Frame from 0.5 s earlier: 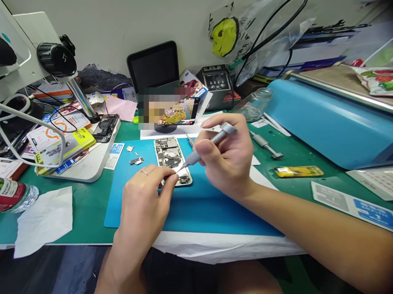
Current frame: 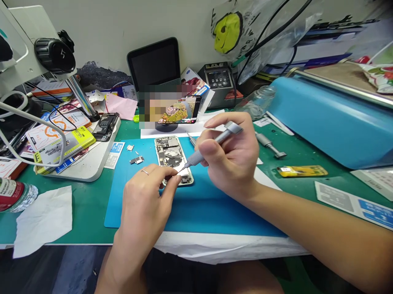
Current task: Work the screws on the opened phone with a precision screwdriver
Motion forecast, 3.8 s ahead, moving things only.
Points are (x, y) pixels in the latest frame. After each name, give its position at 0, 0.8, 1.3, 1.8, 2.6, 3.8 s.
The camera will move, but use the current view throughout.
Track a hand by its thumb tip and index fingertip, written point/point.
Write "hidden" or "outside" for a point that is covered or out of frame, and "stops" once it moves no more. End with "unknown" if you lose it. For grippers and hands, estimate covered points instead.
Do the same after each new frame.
right hand: (202, 142)/(209, 136) (197, 144)/(207, 134) (196, 144)/(203, 124) (195, 139)/(206, 122) (190, 141)/(201, 123) (190, 141)/(201, 123)

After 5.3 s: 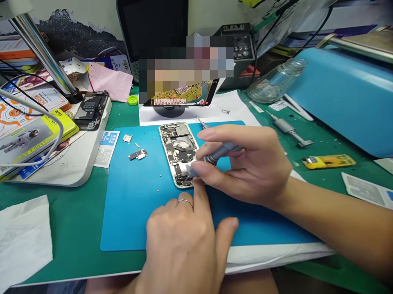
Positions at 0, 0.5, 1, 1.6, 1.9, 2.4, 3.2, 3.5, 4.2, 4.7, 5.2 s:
light grey precision screwdriver: (216, 154) (213, 156) (209, 164) (210, 161) (206, 165) (199, 169) (189, 169) (202, 163) (199, 172) (200, 169) (201, 168)
left hand: (219, 218)/(201, 201) (216, 215)/(201, 206) (213, 214)/(201, 206) (207, 213)/(199, 205) (200, 209)/(196, 213) (198, 208)/(193, 213) (199, 211)/(192, 204) (199, 211)/(192, 199) (200, 210)/(192, 215) (199, 208)/(194, 212) (197, 208)/(194, 214)
right hand: (188, 164)/(190, 136) (185, 167)/(186, 141) (196, 170)/(184, 147) (198, 175)/(176, 154) (200, 175)/(178, 157) (196, 174)/(176, 159) (192, 171)/(173, 169) (194, 177)/(176, 163) (190, 186)/(177, 170) (191, 174)/(174, 161) (188, 173)/(175, 164)

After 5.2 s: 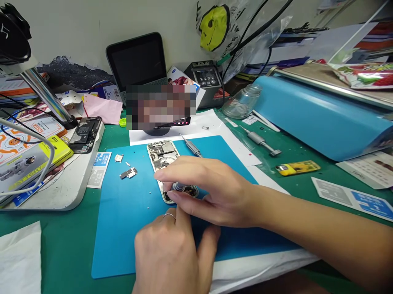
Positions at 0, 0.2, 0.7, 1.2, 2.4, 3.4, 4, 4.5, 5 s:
left hand: (188, 224)/(186, 231) (189, 224)/(184, 235) (190, 224)/(182, 239) (190, 224)/(183, 239) (191, 225)/(184, 242) stops
right hand: (171, 192)/(155, 186) (172, 192)/(156, 180) (174, 189)/(155, 172) (175, 189)/(157, 175) (175, 190)/(157, 177) stops

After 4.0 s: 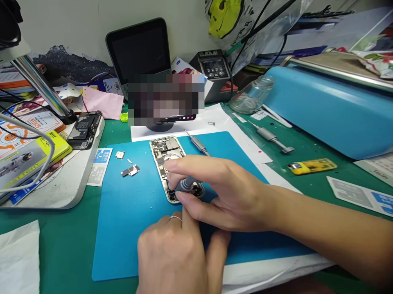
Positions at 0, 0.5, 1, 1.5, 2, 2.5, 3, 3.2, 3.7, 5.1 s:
light grey precision screwdriver: (186, 184) (186, 184) (186, 184) (186, 184) (186, 184) (186, 184) (186, 185) (188, 179) (216, 134) (213, 123)
left hand: (195, 227)/(190, 241) (195, 228)/(189, 242) (196, 227)/(190, 244) (196, 227)/(189, 244) (199, 227)/(189, 244) (197, 227)/(190, 244) (196, 227)/(191, 244) (198, 227)/(190, 230) (212, 227)/(187, 188) (222, 240)/(195, 195)
right hand: (181, 189)/(163, 176) (180, 190)/(161, 176) (181, 190)/(162, 179) (181, 191)/(164, 179) (181, 189)/(163, 179) (180, 190)/(160, 180) (181, 189)/(163, 179) (181, 186)/(160, 173) (192, 149)/(225, 85) (196, 131)/(213, 91)

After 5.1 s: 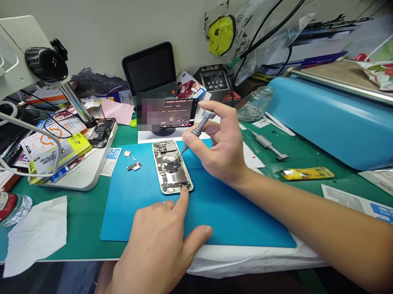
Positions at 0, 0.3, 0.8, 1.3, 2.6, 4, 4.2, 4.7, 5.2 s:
light grey precision screwdriver: (198, 131) (195, 130) (192, 133) (199, 126) (197, 155) (188, 155) stops
dark grey precision screwdriver: (196, 150) (196, 150) (196, 150) (196, 150) (196, 150) (199, 142) (200, 133) (202, 124) (203, 129)
right hand: (185, 136)/(196, 107) (184, 137)/(194, 108) (182, 141)/(189, 112) (191, 122)/(194, 116) (194, 143)/(202, 144) (195, 147)/(191, 141) (191, 142)/(190, 140) (186, 132)/(192, 132) (182, 137)/(187, 138)

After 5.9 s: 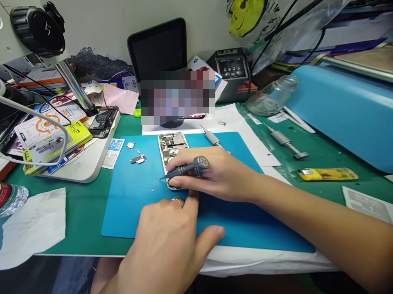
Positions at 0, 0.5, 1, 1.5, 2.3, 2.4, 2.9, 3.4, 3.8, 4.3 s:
dark grey precision screwdriver: (183, 170) (180, 169) (222, 124) (248, 120) (215, 125) (214, 125) (226, 132) (224, 139) (221, 141) (215, 140)
left hand: (214, 224)/(194, 215) (213, 224)/(193, 215) (178, 165)/(173, 175) (171, 158)/(171, 149) (171, 155)/(174, 161) (171, 156)/(174, 162) (173, 159)/(173, 161) (175, 160)/(172, 164) stops
right hand: (168, 182)/(166, 177) (168, 179)/(164, 174) (220, 121)/(194, 132) (250, 120)/(212, 125) (206, 125)/(197, 112) (201, 125)/(199, 106) (203, 142)/(238, 103) (204, 149)/(234, 114) (201, 149)/(229, 116) (192, 152)/(223, 110)

